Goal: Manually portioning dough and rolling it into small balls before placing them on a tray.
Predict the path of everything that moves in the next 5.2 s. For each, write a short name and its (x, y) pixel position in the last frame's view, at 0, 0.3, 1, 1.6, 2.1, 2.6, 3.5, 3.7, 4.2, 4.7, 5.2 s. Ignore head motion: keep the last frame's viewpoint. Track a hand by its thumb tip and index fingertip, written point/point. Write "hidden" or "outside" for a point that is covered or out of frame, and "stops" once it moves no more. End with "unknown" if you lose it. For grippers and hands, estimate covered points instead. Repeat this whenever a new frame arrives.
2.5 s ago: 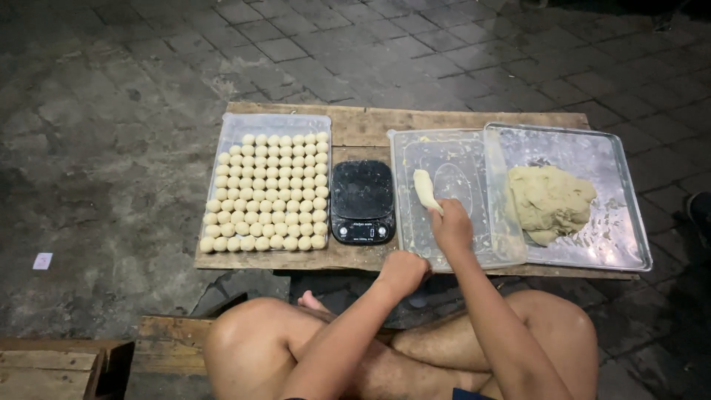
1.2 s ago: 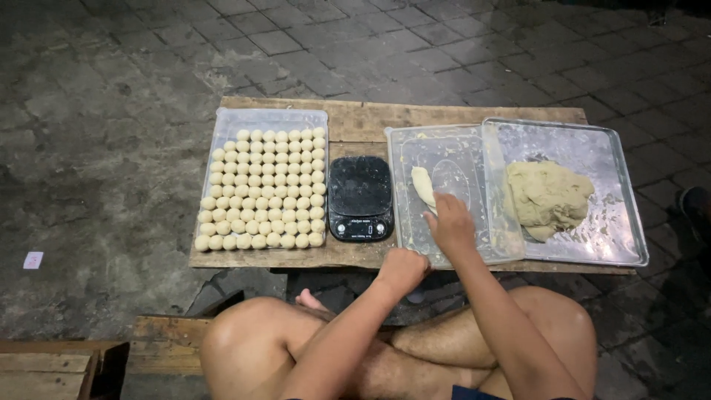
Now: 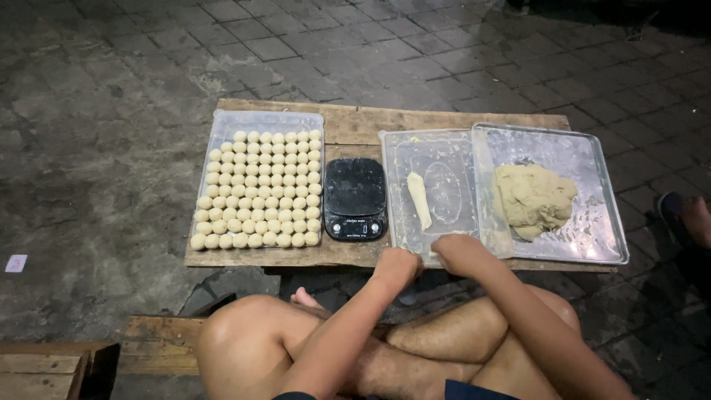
small dough portion: hidden (413, 210) (349, 193) (356, 193) (356, 193) (361, 192) (420, 267) (434, 283) (431, 292) (428, 302) (421, 298)
left hand: (417, 264)/(411, 266) (421, 263)/(411, 264) (412, 260)/(409, 269) (419, 261)/(411, 265) (417, 263)/(412, 263) (371, 191)/(353, 178) (426, 267)/(443, 264) (428, 271)/(444, 259) (390, 272)/(416, 239) (416, 272)/(443, 263) (395, 273)/(425, 256)
right hand: (441, 256)/(441, 252) (413, 211)/(411, 210) (351, 191)/(355, 188) (403, 199)/(409, 183) (421, 222)/(435, 209) (445, 247)/(448, 233) (443, 307)/(446, 245) (444, 286)/(463, 235) (409, 323)/(415, 273) (424, 313)/(438, 253) (406, 276)/(438, 255)

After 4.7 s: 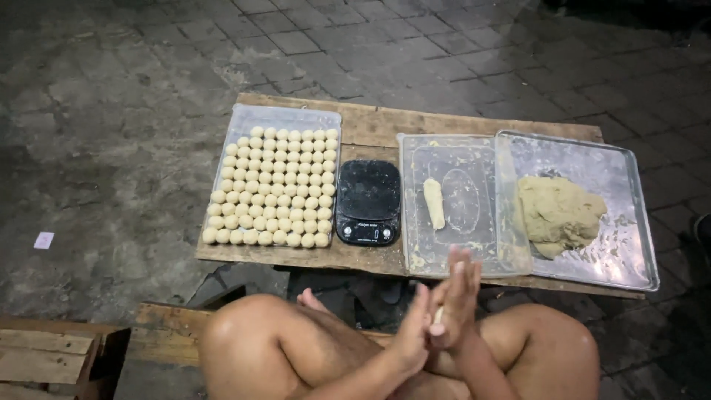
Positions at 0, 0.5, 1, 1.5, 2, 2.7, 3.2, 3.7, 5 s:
small dough portion: (438, 318) (430, 314) (422, 309) hidden hidden (406, 292) (312, 201) (230, 121) (232, 136)
left hand: (427, 287)/(456, 278) (405, 287)/(438, 270) (399, 273)/(439, 262) (401, 329)/(415, 289) (425, 316)/(437, 289) (392, 269)/(406, 275) (248, 150)/(252, 149) (235, 120)/(231, 122) (421, 277)/(410, 270)
right hand: (433, 335)/(452, 272) (417, 290)/(451, 271) (410, 316)/(433, 260) (461, 256)/(445, 247) (416, 340)/(431, 272) (453, 311)/(462, 278) (381, 290)/(380, 285) (369, 276)/(368, 280) (433, 235)/(458, 215)

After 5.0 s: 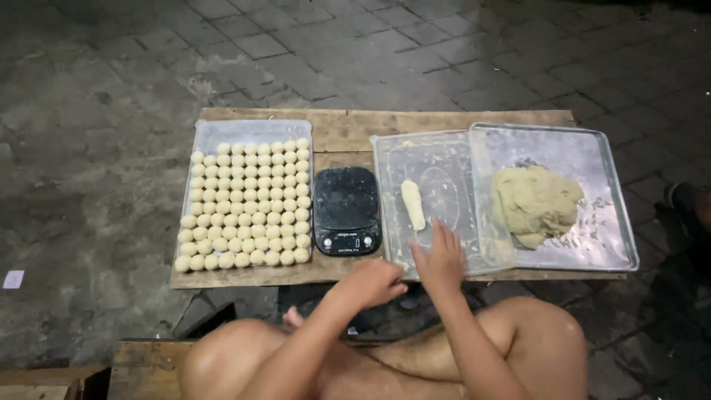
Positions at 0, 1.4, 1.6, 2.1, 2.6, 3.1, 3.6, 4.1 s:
small dough portion: hidden hidden hidden (421, 271) (427, 248) (369, 212) (348, 207) (348, 207)
left hand: (404, 291)/(393, 283) (419, 289)/(407, 237) (419, 289)/(413, 242) (420, 281)/(416, 246) (428, 258)/(428, 247) (372, 223)/(363, 217) (344, 205)/(335, 190) (333, 232)/(332, 231)
right hand: (412, 245)/(436, 224) (424, 246)/(420, 244) (428, 253)/(425, 252) (426, 283)/(421, 272) (433, 259)/(431, 250) (450, 247)/(458, 233) (441, 248)/(446, 235) (428, 251)/(436, 254)

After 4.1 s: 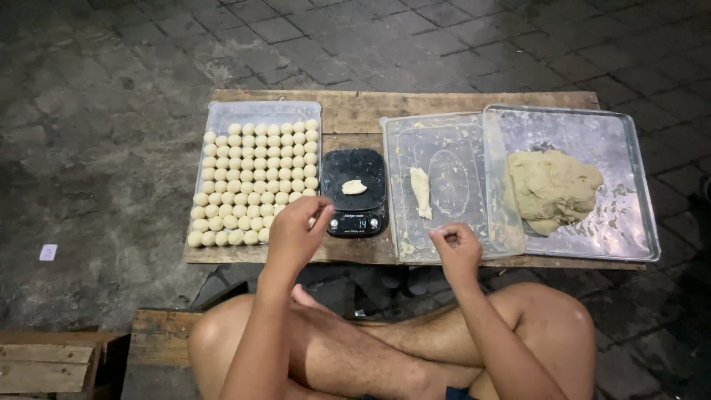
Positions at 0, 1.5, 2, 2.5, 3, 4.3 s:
long strip of dough: (421, 191) (415, 194) (406, 189) stops
left hand: (334, 206)/(333, 206) (421, 265)/(420, 233) (422, 260)/(417, 244) (421, 248)/(417, 247) (404, 250)/(404, 225) (411, 261)/(409, 220)
right hand: (432, 231)/(440, 234) (432, 242)/(435, 241) (371, 188)/(369, 189) (350, 181)/(357, 183) (430, 228)/(436, 216) (416, 216)/(419, 216)

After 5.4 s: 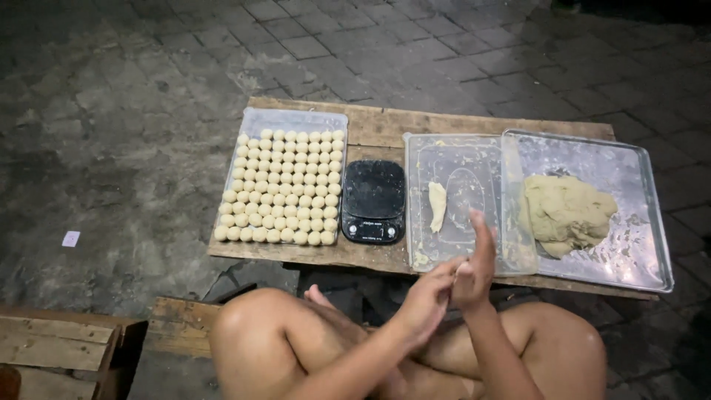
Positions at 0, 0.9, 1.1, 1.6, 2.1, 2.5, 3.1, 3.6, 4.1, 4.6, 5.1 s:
small dough portion: hidden hidden (426, 313) (425, 315) (425, 316) (426, 317) (428, 317) (414, 299) (247, 130) hidden hidden
left hand: (445, 272)/(457, 261) (397, 273)/(428, 256) (403, 278)/(444, 270) (416, 287)/(440, 269) (418, 280)/(449, 273) (405, 295)/(434, 275) (420, 282)/(452, 280) (415, 277)/(415, 284) (245, 134)/(257, 142) (259, 123)/(254, 121) (265, 135)/(256, 116)
right hand: (466, 272)/(474, 221) (391, 371)/(403, 294) (416, 309)/(432, 261) (393, 382)/(407, 314) (405, 343)/(420, 279) (416, 281)/(400, 264) (422, 333)/(439, 271) (435, 313)/(455, 266) (428, 268)/(444, 240) (415, 249)/(427, 234) (413, 246)/(423, 229)

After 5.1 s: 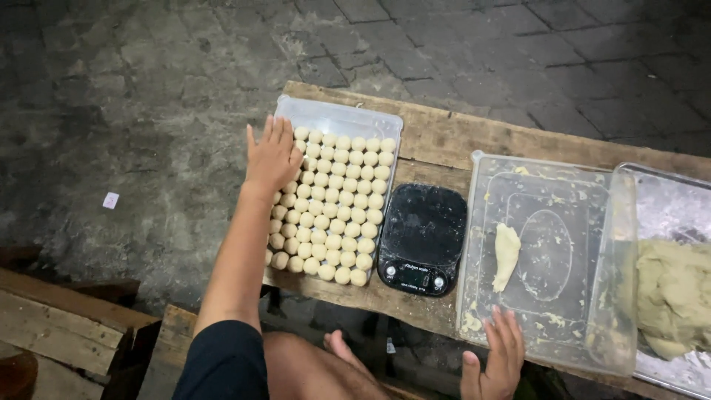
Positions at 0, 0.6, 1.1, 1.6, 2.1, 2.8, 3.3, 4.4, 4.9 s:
small dough portion: hidden hidden hidden hidden hidden (470, 270) (420, 239) stops
left hand: (294, 146)/(287, 118) (458, 345)/(439, 343) (474, 364)/(477, 355) (471, 363)/(477, 351) (495, 387)/(507, 306) (497, 362)/(484, 320) (488, 344)/(477, 322) (489, 372)/(481, 304) (479, 369)/(476, 308)
right hand: (470, 352)/(485, 321) (483, 332)/(519, 316) (501, 293)/(518, 292) (520, 303)/(526, 290) (513, 319)/(512, 310) (480, 289)/(472, 273) (420, 250)/(420, 238) (497, 286)/(515, 273) (496, 289)/(517, 283)

